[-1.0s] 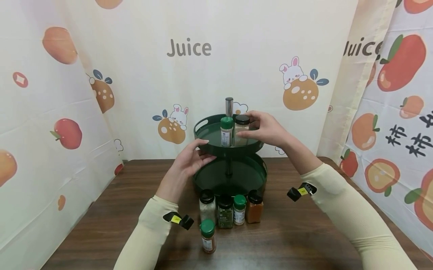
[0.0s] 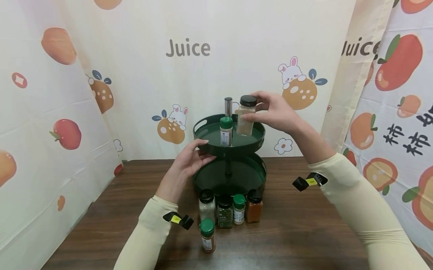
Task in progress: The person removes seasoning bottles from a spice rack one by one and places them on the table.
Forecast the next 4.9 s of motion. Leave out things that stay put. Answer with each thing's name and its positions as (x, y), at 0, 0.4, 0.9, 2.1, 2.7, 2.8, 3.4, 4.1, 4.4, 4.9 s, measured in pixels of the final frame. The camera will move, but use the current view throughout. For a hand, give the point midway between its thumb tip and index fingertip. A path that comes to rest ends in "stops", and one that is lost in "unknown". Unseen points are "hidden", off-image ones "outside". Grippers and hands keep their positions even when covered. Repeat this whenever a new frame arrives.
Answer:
black-lidded jar of beige powder: (246, 116) (249, 120) (249, 137) (245, 166) (236, 187) (236, 191) (234, 208) (230, 223) (228, 229) (226, 232)
right hand: (244, 109) (247, 111) (248, 130) (245, 161) (234, 183) (234, 187) (232, 206) (226, 221) (223, 227) (222, 230)

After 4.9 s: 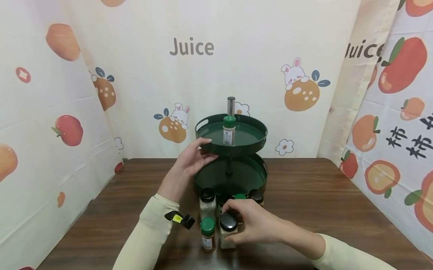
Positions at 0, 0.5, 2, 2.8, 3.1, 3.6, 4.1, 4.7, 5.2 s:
right hand: (224, 230) (224, 233) (227, 227) (246, 196) (249, 187) (260, 156) (255, 142) (243, 126) (234, 125)

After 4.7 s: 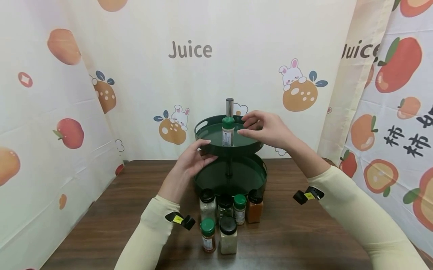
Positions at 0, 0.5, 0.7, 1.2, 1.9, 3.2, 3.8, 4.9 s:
green-capped seasoning bottle with white label: (228, 132) (228, 132) (228, 133) (228, 132) (228, 132) (229, 130) (233, 127) (239, 141)
right hand: (242, 127) (233, 126) (229, 128) (224, 129) (223, 131) (225, 128) (229, 125) (235, 139)

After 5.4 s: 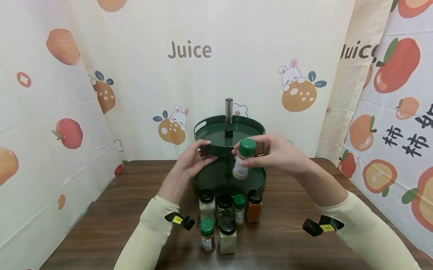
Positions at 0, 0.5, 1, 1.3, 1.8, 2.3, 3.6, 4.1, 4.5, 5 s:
green-capped seasoning bottle with white label: (244, 159) (249, 176) (252, 187) (251, 195) (249, 211) (249, 217) (246, 229) stops
right hand: (239, 158) (245, 177) (249, 188) (248, 196) (245, 214) (244, 222) (241, 234) stops

